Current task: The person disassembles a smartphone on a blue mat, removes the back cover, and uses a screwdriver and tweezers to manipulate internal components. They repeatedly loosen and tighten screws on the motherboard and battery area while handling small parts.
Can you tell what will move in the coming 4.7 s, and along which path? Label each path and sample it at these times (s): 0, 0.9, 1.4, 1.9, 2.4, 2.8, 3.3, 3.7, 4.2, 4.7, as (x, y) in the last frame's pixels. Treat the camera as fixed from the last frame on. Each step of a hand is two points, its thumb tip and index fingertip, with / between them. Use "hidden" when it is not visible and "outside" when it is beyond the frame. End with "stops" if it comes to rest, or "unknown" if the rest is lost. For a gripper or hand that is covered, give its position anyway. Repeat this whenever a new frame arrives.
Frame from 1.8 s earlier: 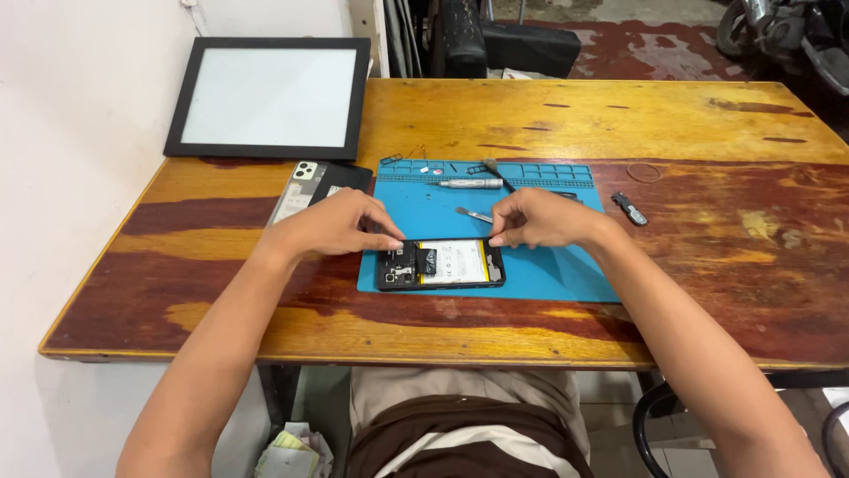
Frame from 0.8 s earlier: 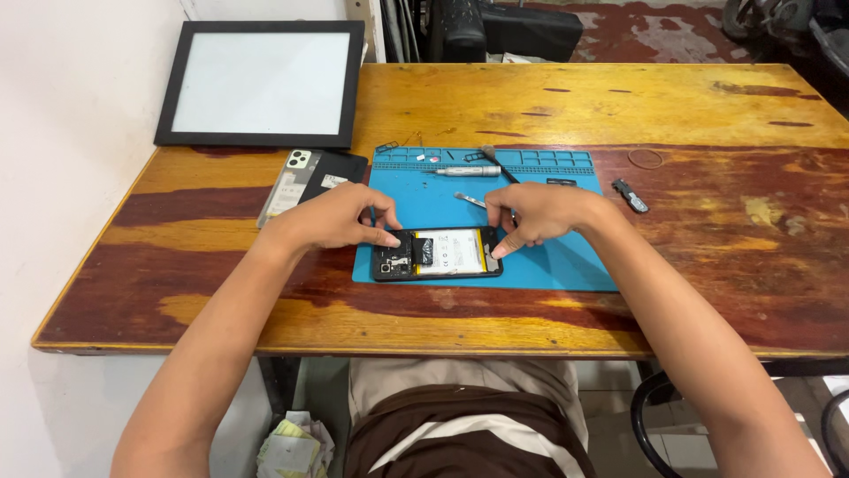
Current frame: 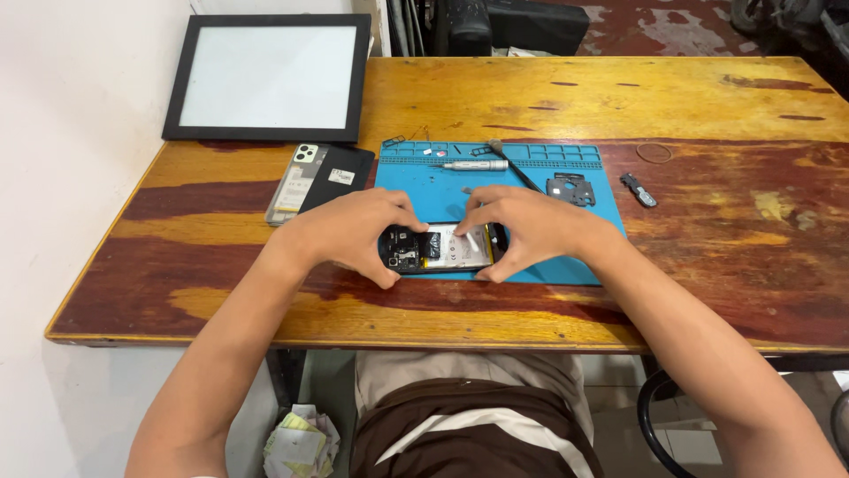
black smartphone with exposed battery: (442, 248) (445, 232) (445, 180) (425, 158) (418, 168) (415, 170) (432, 186) (449, 220) (423, 233) (420, 231)
flat metal pry tool: (470, 191) (470, 191) (470, 191) (470, 191) (470, 191) (499, 197) (531, 144) (567, 113) (492, 198) (480, 219)
left hand: (390, 280)/(419, 234) (396, 268)/(426, 227) (400, 168)/(409, 135) (407, 121)/(429, 156) (415, 119)/(429, 165) (400, 110)/(429, 165) (446, 130)/(438, 183) (488, 176)/(471, 220) (467, 211)/(425, 212) (464, 207)/(422, 211)
right hand: (489, 281)/(463, 236) (487, 246)/(480, 224) (474, 207)/(477, 203) (446, 220)/(453, 222) (506, 189)/(505, 176) (511, 212)/(509, 197) (523, 156)/(510, 135) (538, 138)/(523, 154) (471, 229)/(474, 225) (472, 238)/(467, 234)

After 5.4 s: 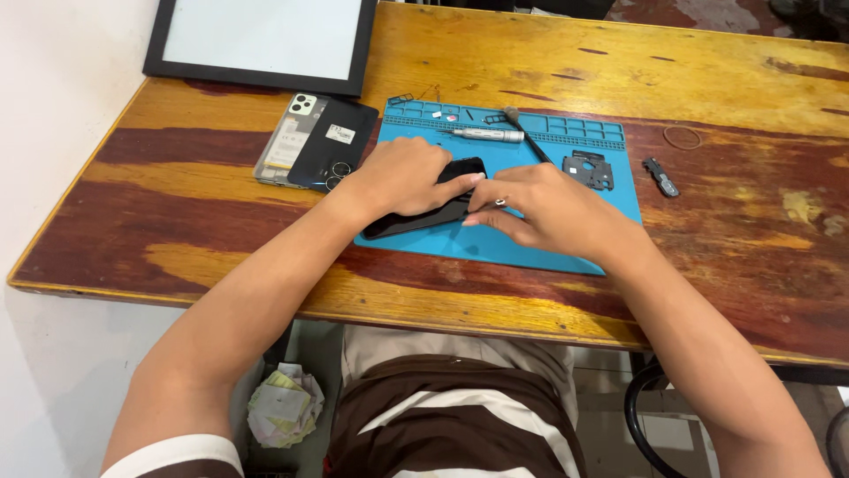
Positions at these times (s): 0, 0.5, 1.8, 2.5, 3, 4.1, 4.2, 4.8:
black smartphone with exposed battery: (427, 207) (427, 206) (429, 207) (465, 170) (472, 157) (472, 168) (467, 172) (444, 185)
flat metal pry tool: (497, 203) (499, 244) (500, 224) (532, 124) (547, 109) (590, 89) (590, 103) (556, 147)
left hand: (478, 182)/(432, 182) (477, 180)/(432, 182) (476, 181)/(434, 181) (496, 129)/(482, 153) (500, 181)/(476, 115) (497, 193)/(472, 136) (487, 200)/(469, 144) (469, 206)/(470, 179)
right hand: (474, 225)/(478, 213) (482, 243)/(484, 234) (483, 231)/(472, 222) (503, 139)/(507, 159) (525, 124)/(532, 150) (583, 89)/(554, 107) (594, 91)/(560, 114) (528, 165)/(524, 159)

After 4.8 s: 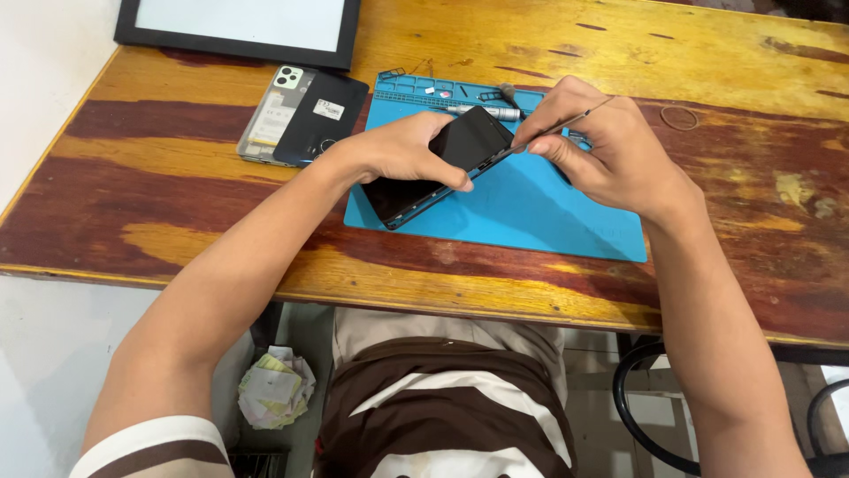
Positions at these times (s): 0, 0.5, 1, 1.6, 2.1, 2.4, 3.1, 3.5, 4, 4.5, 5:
black smartphone with exposed battery: (440, 167) (443, 172) (438, 170) (442, 168) (443, 167) (440, 167) (441, 162) (442, 161) (442, 160) (454, 152) (457, 164)
flat metal pry tool: (560, 125) (532, 129) (514, 120) (527, 110) (527, 109) (534, 101) (539, 99) (529, 120) (588, 90) (538, 76) (536, 83)
left hand: (466, 189)/(467, 162) (464, 204)/(465, 164) (484, 181)/(471, 162) (478, 175)/(483, 155) (477, 174)/(477, 157) (474, 175)/(478, 158) (478, 155)/(482, 125) (481, 154)/(488, 122) (477, 152)/(485, 122) (487, 137)/(492, 114) (493, 149)/(495, 126)
right hand: (528, 147)/(524, 140) (513, 148)/(517, 139) (498, 134)/(512, 130) (511, 118)/(520, 120) (510, 122)/(500, 124) (517, 108)/(489, 136) (504, 122)/(490, 124) (499, 144)/(487, 127) (547, 96)/(524, 104) (521, 102)/(516, 143) (515, 110)/(511, 150)

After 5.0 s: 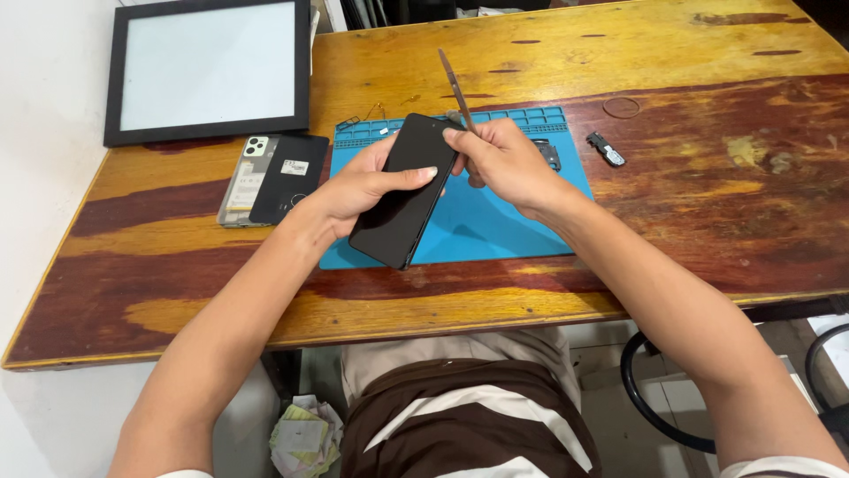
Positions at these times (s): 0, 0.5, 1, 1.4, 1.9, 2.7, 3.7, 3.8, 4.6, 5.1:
black smartphone with exposed battery: (406, 193) (404, 181) (393, 159) (391, 150) (376, 133) (379, 131) (375, 147) (370, 144) (355, 147) (362, 144)
flat metal pry tool: (462, 104) (450, 120) (447, 146) (427, 181) (417, 200) (406, 205) (400, 229) (397, 227) (395, 228) (422, 143)
left hand: (432, 174)/(435, 150) (424, 163)/(427, 134) (397, 133)/(408, 115) (396, 132)/(396, 109) (378, 118)/(382, 95) (365, 104)/(388, 97) (401, 151)/(377, 107) (394, 144)/(373, 104) (360, 147)/(356, 106) (338, 102)/(379, 97)
right hand: (448, 132)/(456, 168) (432, 147)/(446, 178) (418, 183)/(435, 194) (408, 188)/(438, 203) (406, 210)/(431, 219) (406, 192)/(444, 196) (403, 214)/(440, 214) (402, 210)/(438, 214) (419, 205)/(434, 205) (417, 169)/(432, 187)

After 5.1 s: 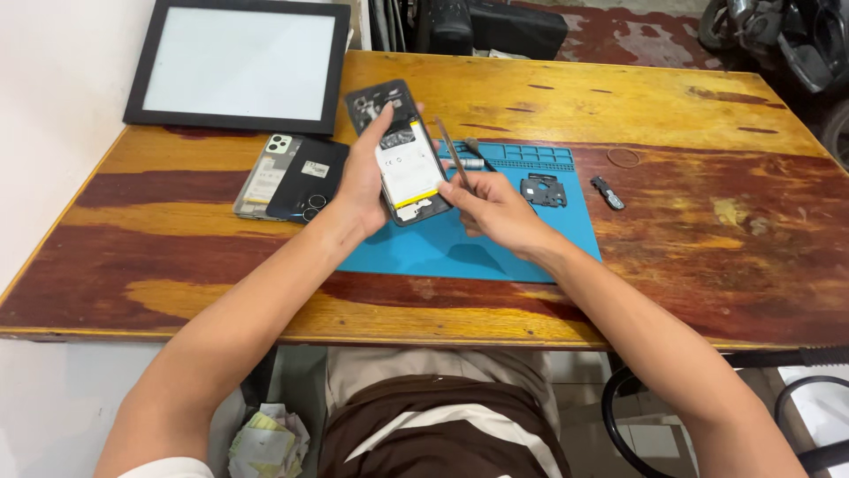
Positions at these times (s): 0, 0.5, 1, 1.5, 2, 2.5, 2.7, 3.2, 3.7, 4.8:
black smartphone with exposed battery: (399, 153) (412, 172) (423, 192) (409, 187) (395, 208) (413, 210) (422, 203) (434, 215) (430, 227) (435, 230)
flat metal pry tool: (455, 161) (452, 178) (440, 197) (419, 236) (400, 247) (437, 207) (448, 177) (467, 191) (465, 197) (464, 210)
left hand: (385, 110)/(421, 112) (428, 131)/(422, 140) (403, 126)/(400, 138) (382, 102)/(394, 139) (377, 109)/(365, 165) (373, 94)/(370, 147) (413, 127)/(400, 150) (409, 247)/(412, 194) (412, 254)/(419, 198) (424, 257)/(422, 205)
right hand: (446, 184)/(457, 203) (441, 190)/(446, 213) (436, 209)/(457, 219) (422, 238)/(438, 236) (416, 248)/(428, 242) (421, 231)/(440, 234) (439, 208)/(437, 215) (457, 215)/(477, 204) (467, 244)/(473, 211) (489, 266)/(476, 214)

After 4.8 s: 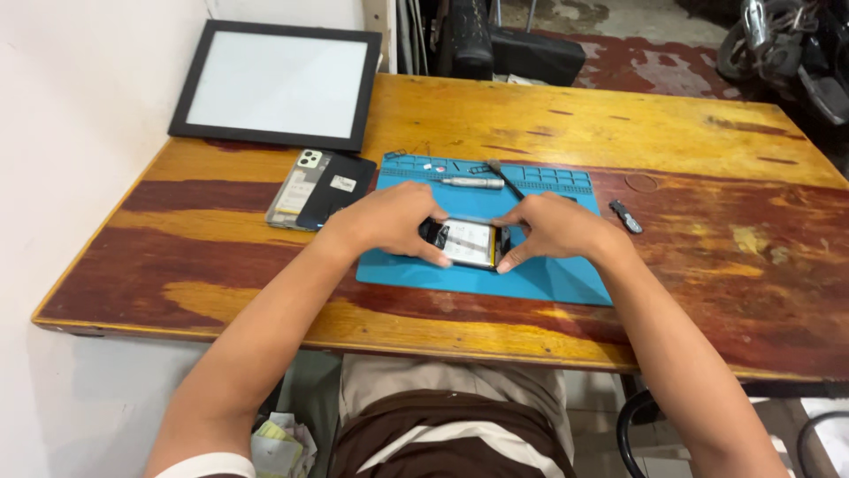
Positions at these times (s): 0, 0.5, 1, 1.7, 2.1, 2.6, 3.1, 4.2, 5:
flat metal pry tool: (480, 223) (479, 227) (509, 211) (501, 215) (496, 225) (500, 228) stops
silver precision screwdriver: (468, 182) (468, 182) (468, 182) (468, 182) (468, 182) (470, 189) (490, 162) (548, 143) (546, 195)
left hand: (441, 268)/(439, 218) (400, 264)/(412, 213) (438, 272)/(456, 222) (472, 286)/(491, 245) (486, 309)/(497, 246) (477, 266)/(494, 241) (386, 187)/(399, 177) (460, 191)/(455, 189) (457, 285)/(472, 227)
right hand: (505, 279)/(492, 228) (500, 280)/(499, 230) (502, 227)/(525, 221) (507, 217)/(512, 216) (508, 226)/(512, 221) (495, 198)/(488, 182) (506, 172)/(510, 163) (531, 149)/(534, 152) (524, 216)/(536, 212)

